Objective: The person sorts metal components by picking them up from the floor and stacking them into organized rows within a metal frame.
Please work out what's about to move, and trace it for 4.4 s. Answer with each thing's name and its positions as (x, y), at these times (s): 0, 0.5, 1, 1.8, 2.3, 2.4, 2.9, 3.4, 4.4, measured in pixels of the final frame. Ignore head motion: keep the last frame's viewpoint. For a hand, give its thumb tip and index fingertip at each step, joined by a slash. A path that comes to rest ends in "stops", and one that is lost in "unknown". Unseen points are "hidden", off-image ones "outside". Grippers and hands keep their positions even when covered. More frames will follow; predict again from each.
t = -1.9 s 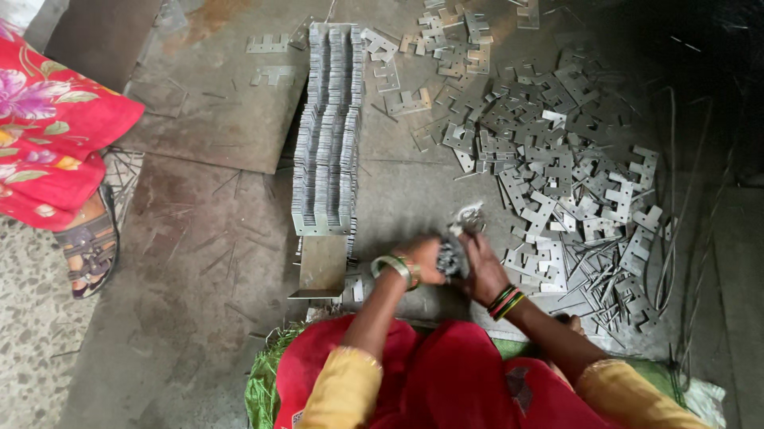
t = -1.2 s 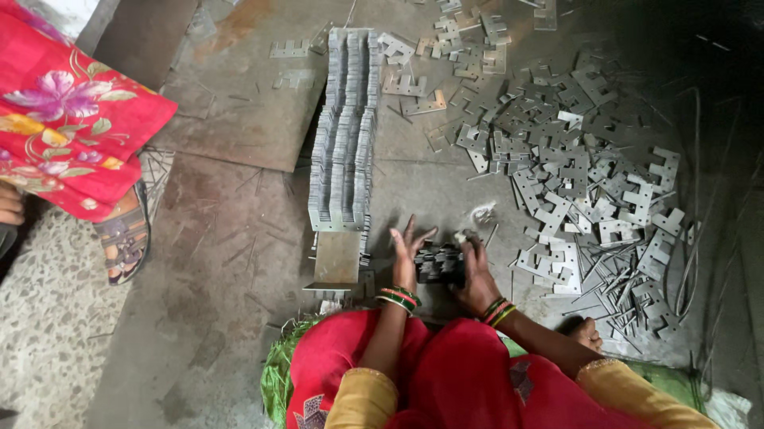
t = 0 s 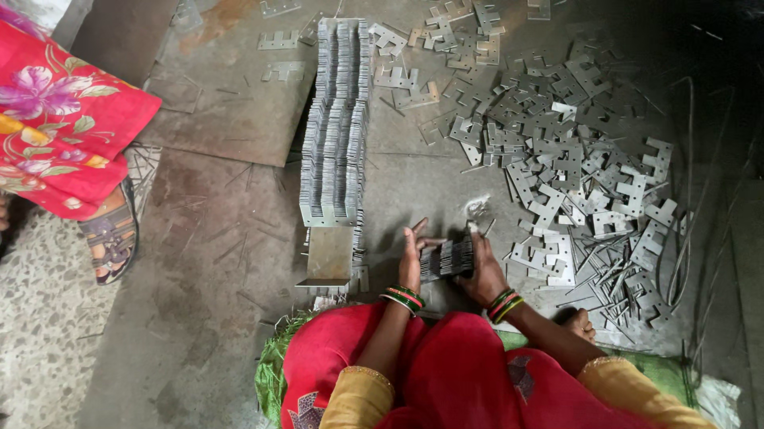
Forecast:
squared stack of E-shaped metal plates: (446, 259) (453, 256) (446, 247) (341, 231) (341, 228) (341, 228) (341, 228) (341, 228) hidden
loose bunch of E-shaped metal plates: hidden hidden hidden hidden hidden hidden (564, 230) (465, 246) (463, 257)
left hand: (404, 229)/(427, 219) (458, 260)/(444, 241) (453, 270)/(431, 246) (338, 245)/(325, 198) (455, 263)/(443, 216) (477, 272)/(465, 233) (484, 265)/(485, 257) (454, 229)/(479, 236) (455, 234)/(462, 230)
right hand: (458, 277)/(475, 227) (468, 277)/(471, 237) (474, 284)/(486, 243) (483, 280)/(494, 245) (562, 259)/(580, 252) (562, 259)/(576, 241) (580, 232)/(577, 221) (545, 266)/(544, 241) (533, 242)/(530, 229)

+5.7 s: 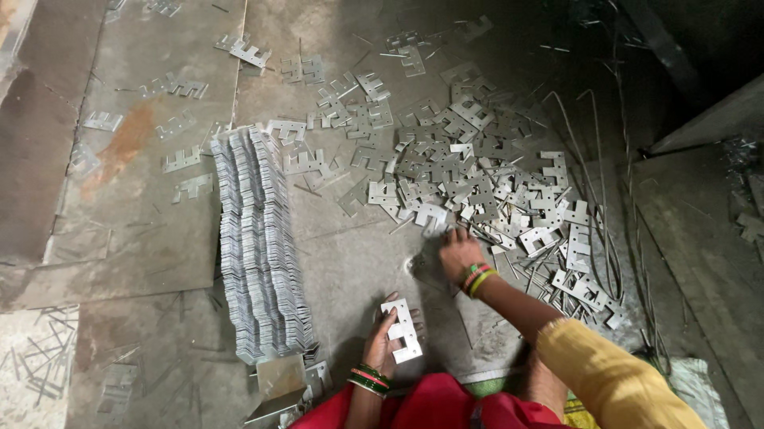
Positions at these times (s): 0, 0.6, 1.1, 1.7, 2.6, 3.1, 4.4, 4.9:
loose bunch of E-shaped metal plates: (402, 330) (406, 328) (412, 330) (402, 329) (396, 325) (398, 326) (403, 323) (417, 324)
left hand: (393, 309)/(397, 294) (393, 304)/(408, 298) (384, 300)/(412, 301) (385, 310)/(395, 300) (384, 308)/(388, 294) (387, 307)/(389, 292) (384, 304)/(406, 299) (391, 304)/(409, 300)
right hand: (450, 258)/(455, 251) (443, 271)/(446, 245) (431, 288)/(409, 269) (430, 232)/(439, 211) (563, 189)/(568, 187) (493, 250)/(487, 236) (494, 249)/(479, 237) (493, 282)/(486, 270)

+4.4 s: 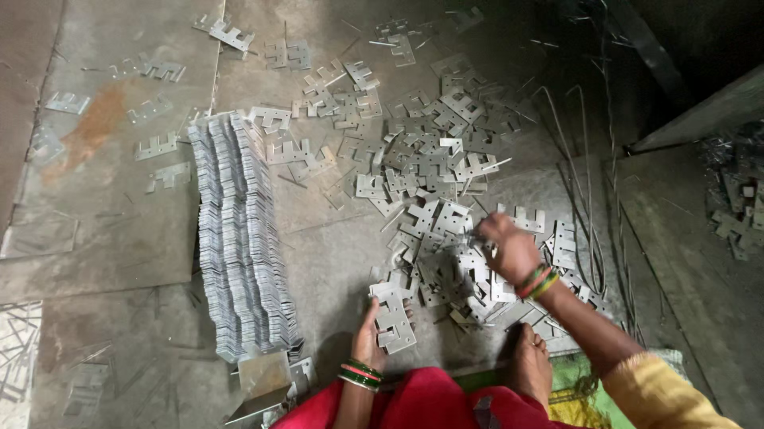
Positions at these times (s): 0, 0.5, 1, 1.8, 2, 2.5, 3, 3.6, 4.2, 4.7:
loose bunch of E-shaped metal plates: (393, 318) (406, 319) (400, 335) (398, 327) (395, 325) (399, 323) (382, 327) (391, 320) (398, 324) (399, 327)
left hand: (374, 300)/(396, 294) (380, 299)/(398, 295) (375, 298)/(405, 304) (384, 301)/(398, 299) (376, 298)/(396, 297) (382, 297)/(399, 295) (340, 306)/(381, 291) (363, 305)/(384, 296) (366, 301)/(396, 294) (370, 298)/(401, 296)
right hand: (485, 245)/(471, 233) (484, 278)/(477, 266) (501, 282)/(523, 265) (533, 229)/(522, 207) (533, 226)/(528, 194) (482, 260)/(474, 249) (542, 271)/(518, 233) (465, 276)/(459, 250) (459, 302)/(446, 278) (453, 285)/(442, 272)

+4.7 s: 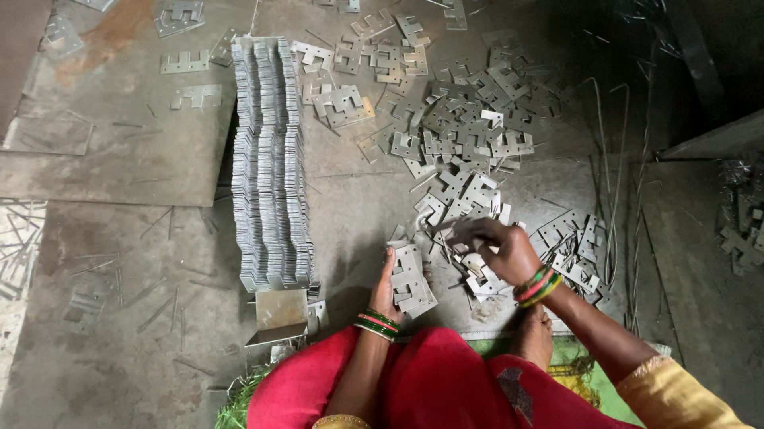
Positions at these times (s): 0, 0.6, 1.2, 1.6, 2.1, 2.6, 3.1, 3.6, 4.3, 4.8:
left hand: (387, 250)/(414, 253) (369, 252)/(411, 246) (385, 254)/(419, 261) (395, 255)/(421, 257) (389, 254)/(418, 260) (408, 256)/(425, 262) (400, 260)/(426, 266) (411, 267)/(423, 263) (396, 264)/(407, 258) (405, 267)/(415, 264)
right hand: (474, 245)/(465, 231) (500, 294)/(482, 270) (514, 248)/(511, 234) (477, 276)/(466, 258) (497, 252)/(472, 239) (515, 255)/(503, 249) (487, 231)/(472, 219) (524, 229)/(513, 218) (506, 232)/(500, 215) (498, 255)/(495, 231)

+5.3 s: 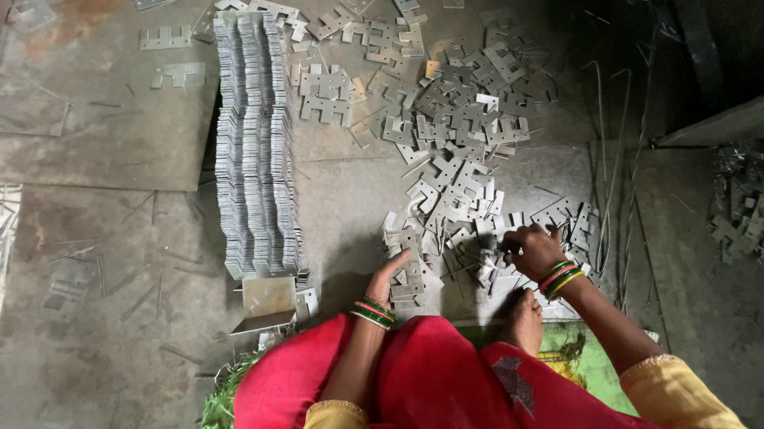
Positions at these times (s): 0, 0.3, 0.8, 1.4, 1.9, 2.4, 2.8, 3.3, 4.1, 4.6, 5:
loose bunch of E-shaped metal plates: (409, 269) (411, 274) (406, 274) (406, 275) (407, 276) (403, 273) (388, 264) (383, 266) (387, 264) (391, 268) (395, 269)
left hand: (405, 254)/(414, 248) (396, 250)/(411, 250) (394, 249)/(409, 249) (404, 260)/(415, 259) (400, 255)/(413, 257) (404, 263)/(411, 263) (383, 259)/(393, 254) (379, 254)/(389, 248) (382, 253)/(393, 247) (386, 256)/(400, 252) (387, 251)/(403, 248)
right hand: (509, 257)/(505, 248) (493, 250)/(491, 232) (512, 234)/(501, 215) (499, 240)/(481, 223) (511, 231)/(502, 227) (478, 259)/(501, 233) (480, 248)/(481, 240) (545, 240)/(550, 234) (559, 237)/(555, 229) (570, 264)/(562, 258) (495, 273)/(492, 269)

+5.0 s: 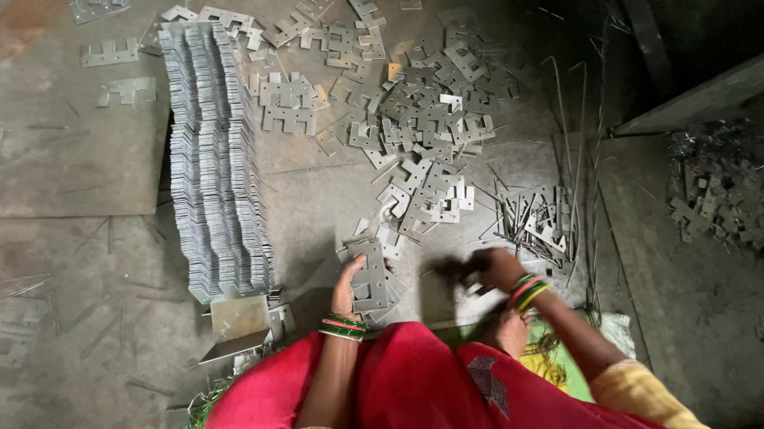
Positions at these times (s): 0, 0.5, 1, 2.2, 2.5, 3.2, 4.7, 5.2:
loose bunch of E-shaped metal plates: (370, 276) (369, 278) (368, 274) (356, 279) (357, 276) (356, 272) (368, 274) (378, 258)
left hand: (360, 258)/(377, 253) (353, 261)/(377, 253) (355, 257)/(374, 252) (337, 269)/(353, 263) (331, 262)/(351, 257) (335, 259)/(349, 256) (343, 258)/(362, 259) (377, 269)/(366, 257)
right hand: (472, 271)/(468, 267) (518, 214)/(522, 205) (469, 219)/(456, 211) (385, 251)/(371, 225) (409, 237)/(392, 224) (427, 227)/(412, 203) (407, 249)/(401, 242) (413, 277)/(422, 220)

